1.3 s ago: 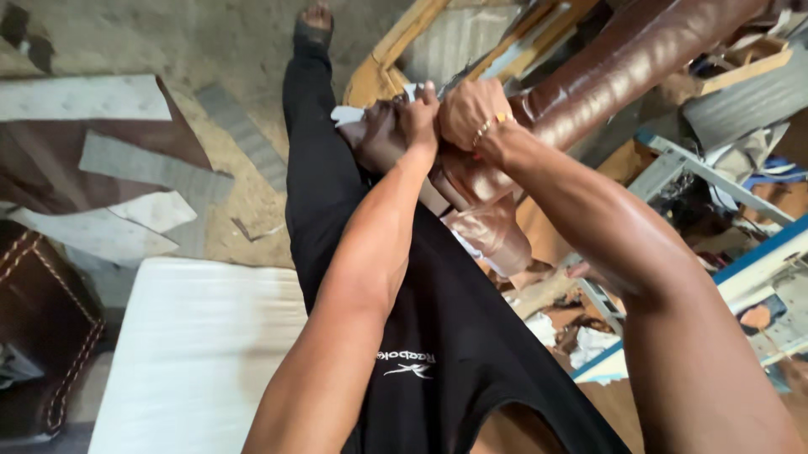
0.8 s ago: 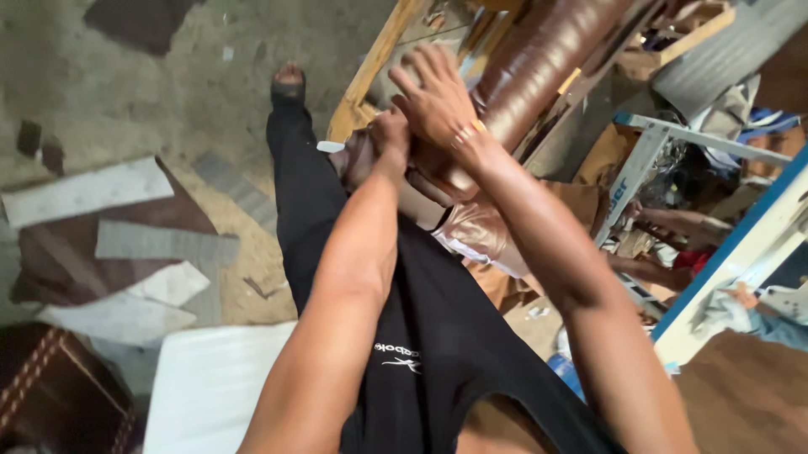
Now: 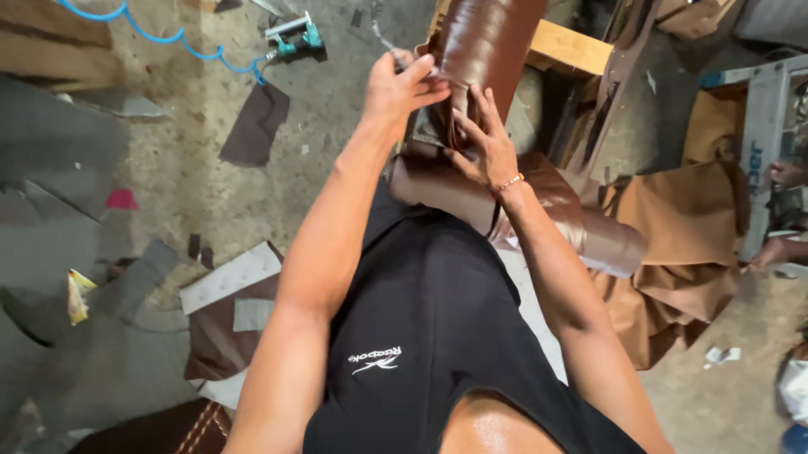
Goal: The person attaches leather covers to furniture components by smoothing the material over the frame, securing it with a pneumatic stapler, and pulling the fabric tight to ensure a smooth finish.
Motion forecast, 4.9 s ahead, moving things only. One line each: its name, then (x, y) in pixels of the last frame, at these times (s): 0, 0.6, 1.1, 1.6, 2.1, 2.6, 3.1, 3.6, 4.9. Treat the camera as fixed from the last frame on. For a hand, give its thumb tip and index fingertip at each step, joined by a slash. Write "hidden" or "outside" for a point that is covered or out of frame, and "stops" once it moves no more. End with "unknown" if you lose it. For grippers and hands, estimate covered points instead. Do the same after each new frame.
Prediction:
brown leather cushion cover: (484, 48) (490, 57) (486, 5) (503, 39) outside (520, 5) (521, 26) (528, 35) (510, 52)
left hand: (426, 60)/(415, 67) (432, 141)/(433, 120) (408, 141)/(420, 118) (263, 64)/(269, 60) (422, 109)/(453, 114) (441, 121)/(450, 118) (436, 118)/(460, 120) (461, 152)/(499, 140) (455, 133)/(485, 134)
right hand: (452, 158)/(453, 120) (484, 136)/(478, 121) (480, 130)/(488, 122) (452, 162)/(471, 170) (430, 153)/(451, 141) (437, 138)/(453, 133) (442, 139)/(454, 136) (455, 162)/(470, 156) (448, 152)/(462, 149)

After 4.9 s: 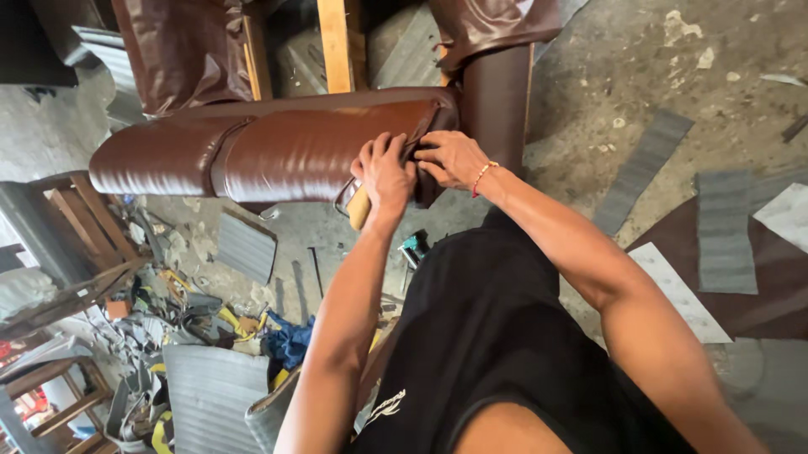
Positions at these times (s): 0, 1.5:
brown leather cushion cover: (328, 154) (307, 159)
left hand: (409, 165)/(400, 136) (401, 202)/(390, 184)
right hand: (425, 167)/(420, 153) (429, 196)/(405, 189)

